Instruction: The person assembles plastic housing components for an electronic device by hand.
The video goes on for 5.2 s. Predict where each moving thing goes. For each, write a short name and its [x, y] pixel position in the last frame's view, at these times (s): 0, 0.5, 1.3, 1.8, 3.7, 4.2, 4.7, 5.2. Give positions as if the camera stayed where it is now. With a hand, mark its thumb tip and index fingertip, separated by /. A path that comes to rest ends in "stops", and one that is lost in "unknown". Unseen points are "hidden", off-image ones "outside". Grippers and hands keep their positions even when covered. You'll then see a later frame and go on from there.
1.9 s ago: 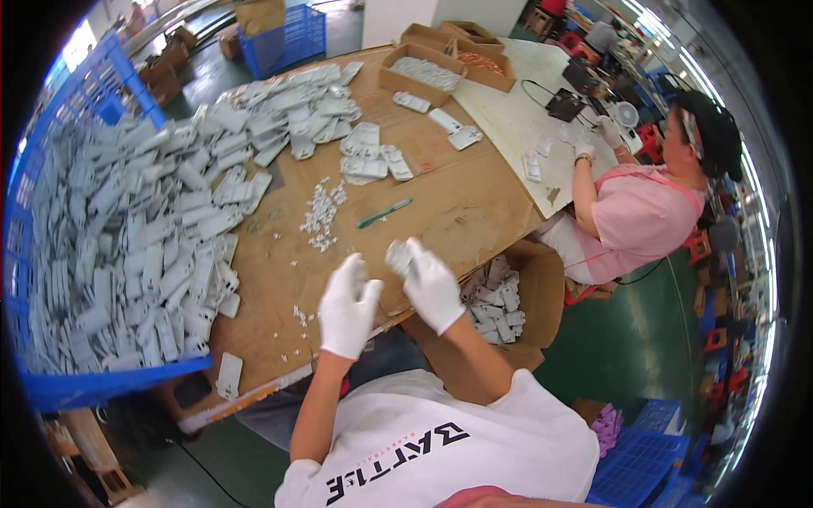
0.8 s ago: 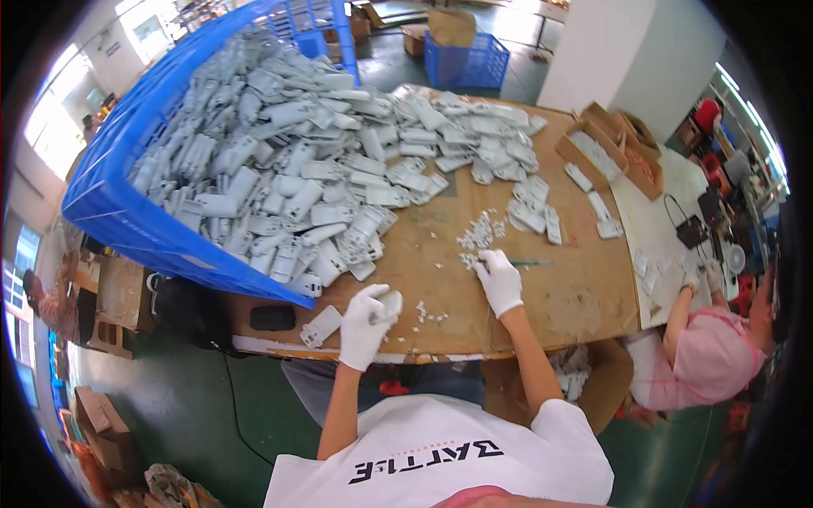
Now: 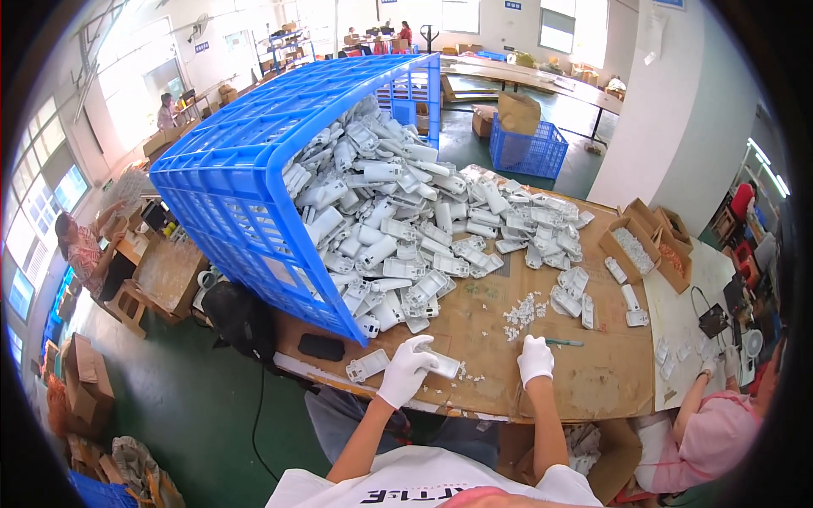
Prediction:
white plastic housing shell: [441, 364] [454, 350] [452, 383] [470, 385] [506, 379] [507, 379] [506, 373] [651, 340]
left hand: [427, 365]/[434, 357] [456, 363]/[450, 349] [446, 380]/[446, 359] [461, 392]/[466, 371] [490, 390]/[501, 364] [489, 391]/[501, 369] [485, 382]/[491, 356] [391, 384]/[375, 350]
right hand: [527, 351]/[528, 347] [478, 347]/[476, 340] [452, 373]/[453, 370] [469, 381]/[475, 360] [501, 381]/[499, 368] [496, 386]/[491, 374] [490, 399]/[514, 372] [638, 346]/[646, 347]

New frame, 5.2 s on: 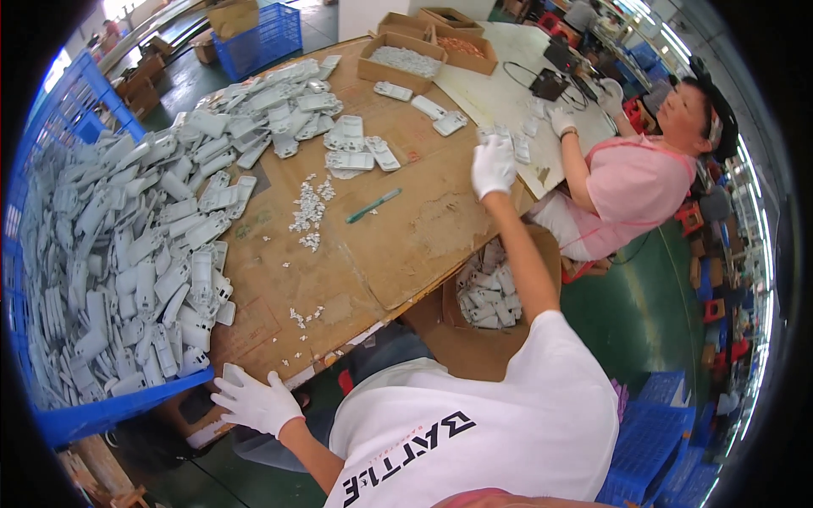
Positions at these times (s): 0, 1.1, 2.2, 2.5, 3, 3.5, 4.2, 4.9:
white plastic housing shell: [490, 137] [508, 140] [508, 140] [508, 140] [508, 140] hidden hidden hidden
white plastic housing shell: [232, 378] [247, 345] [267, 337] [298, 344] [311, 339] [292, 336] [309, 345] [307, 351]
left hand: [268, 375]/[227, 363] [259, 353]/[252, 351] [261, 339]/[234, 324] [298, 340]/[284, 322] [314, 332]/[298, 322] [299, 336]/[281, 323] [310, 347]/[293, 333] [306, 351]/[294, 343]
right hand: [478, 149]/[490, 145] [318, 295]/[311, 286] [308, 314]/[303, 310] [299, 326]/[292, 321] [310, 326]/[307, 323] [301, 323]/[298, 319] [312, 337]/[299, 327] [314, 343]/[293, 326]

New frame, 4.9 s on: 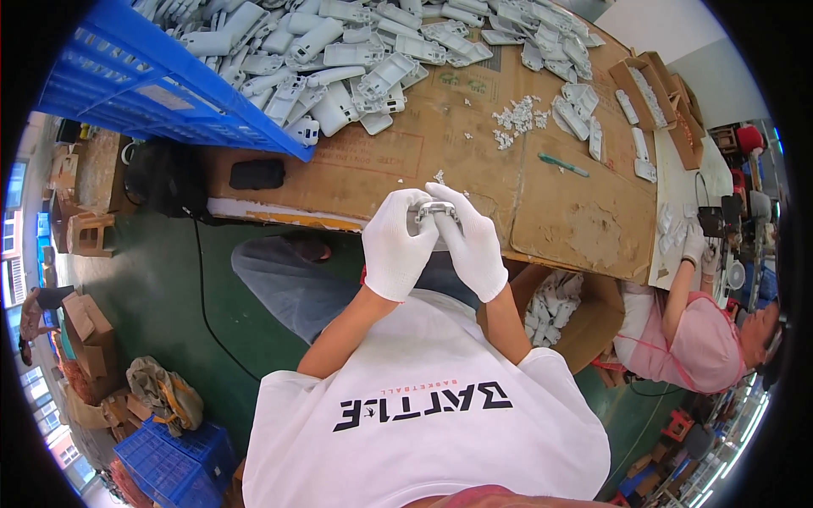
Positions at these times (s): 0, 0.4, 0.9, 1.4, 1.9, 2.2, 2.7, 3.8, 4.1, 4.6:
white plastic housing shell: [434, 216] [435, 216] [416, 225] [430, 214] [436, 213] [440, 212] [437, 212] [659, 192] [660, 200] [663, 201]
left hand: [424, 216]/[423, 200] [422, 217]/[418, 206] [417, 223]/[414, 216] [439, 227]/[431, 200] [438, 226]/[434, 198] [440, 226]/[437, 199] [434, 227]/[431, 199] [382, 162]/[386, 134] [346, 122]/[348, 92] [336, 122]/[342, 116]
right hand: [439, 216]/[433, 186] [436, 218]/[428, 199] [435, 224]/[430, 207] [450, 212]/[446, 199] [439, 214]/[429, 209] [442, 214]/[431, 211] [437, 215]/[424, 214] [639, 193]/[643, 201] [647, 184]/[656, 193] [498, 153]/[501, 149]

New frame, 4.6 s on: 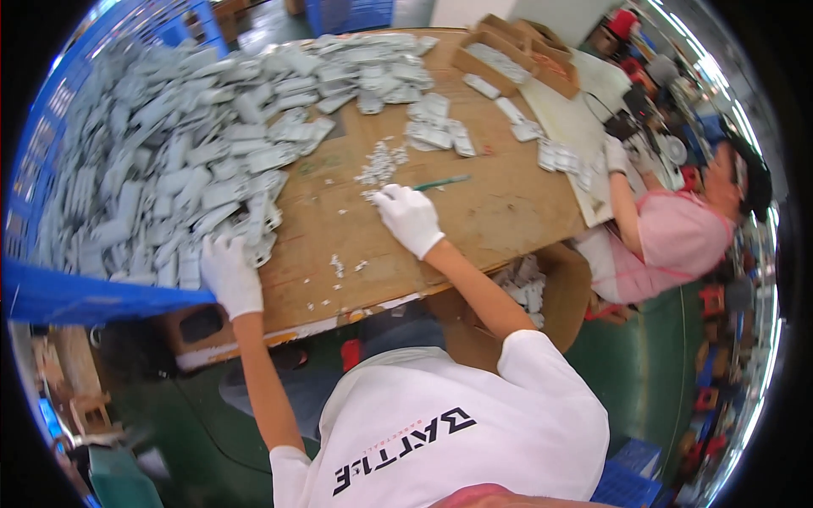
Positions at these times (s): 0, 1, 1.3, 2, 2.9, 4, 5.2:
white plastic housing shell: hidden [255, 242] [256, 254] [273, 255] [448, 205] [338, 295] [414, 214]
left hand: [240, 252]/[242, 244] [261, 252]/[251, 256] [265, 255]/[258, 263] [268, 272]/[264, 265] [322, 278]/[310, 256] [370, 292]/[357, 271] [337, 270]/[317, 249]
right hand: [383, 207]/[383, 202] [404, 218]/[405, 218] [406, 221]/[409, 220] [428, 212]/[434, 204] [466, 244]/[464, 236] [383, 310]/[357, 286] [442, 246]/[438, 240]

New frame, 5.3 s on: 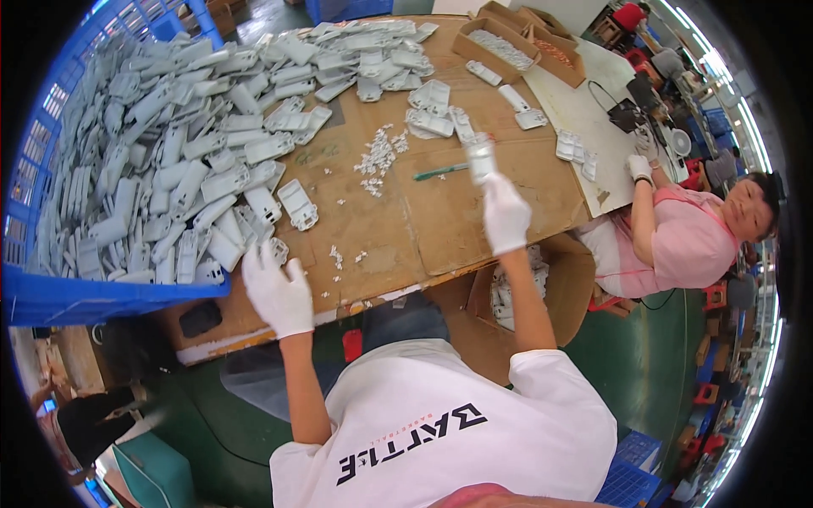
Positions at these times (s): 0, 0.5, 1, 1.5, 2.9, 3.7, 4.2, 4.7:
white plastic housing shell: [481, 160] [552, 136] [552, 136] [552, 136] hidden hidden hidden hidden
white plastic housing shell: [273, 253] [271, 269] [303, 274] [298, 275] [283, 260] [317, 265] [351, 271] [366, 262]
white plastic housing shell: [531, 119] [531, 119] [531, 119] [531, 119] [525, 129] [505, 139] stops
left hand: [293, 264]/[269, 244] [275, 268]/[259, 267] [303, 273]/[285, 249] [294, 281]/[273, 250] [274, 263]/[260, 243] [308, 277]/[293, 238] [339, 281]/[328, 242] [358, 266]/[349, 236]
right hand: [488, 189]/[488, 185] [516, 149]/[525, 149] [445, 208]/[449, 204] [463, 189]/[464, 181] [524, 142]/[525, 142] [424, 217]/[423, 208] [364, 255]/[359, 244] [382, 249]/[380, 240]

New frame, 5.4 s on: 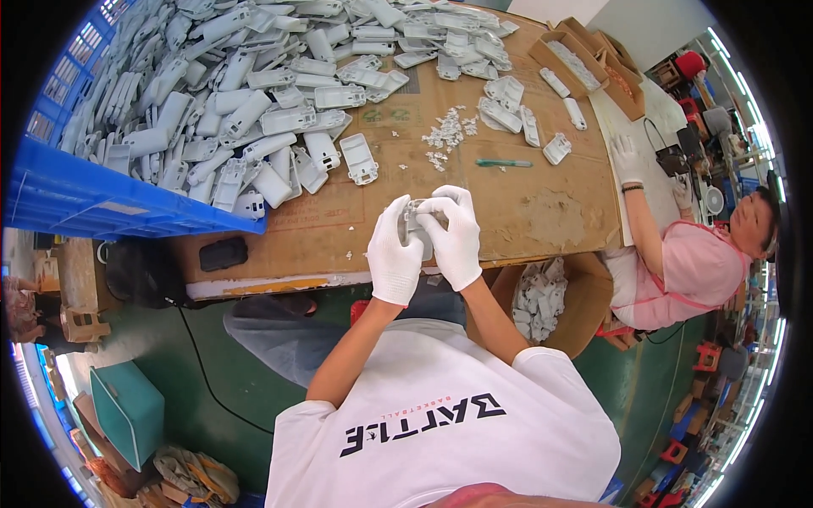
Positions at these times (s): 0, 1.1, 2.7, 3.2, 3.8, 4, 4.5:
white plastic housing shell: [418, 227] [426, 228] [397, 238] [424, 233] [428, 235] [428, 235] [456, 201]
left hand: [409, 234]/[404, 200] [417, 234]/[415, 205] [402, 239]/[403, 224] [416, 234]/[416, 208] [420, 240]/[420, 211] [421, 240]/[421, 212] [454, 216]/[442, 183]
right hand: [423, 219]/[424, 212] [425, 222]/[419, 209] [415, 238]/[400, 223] [425, 229]/[413, 212] [424, 228]/[412, 218] [428, 229]/[418, 210] [455, 240]/[463, 226]

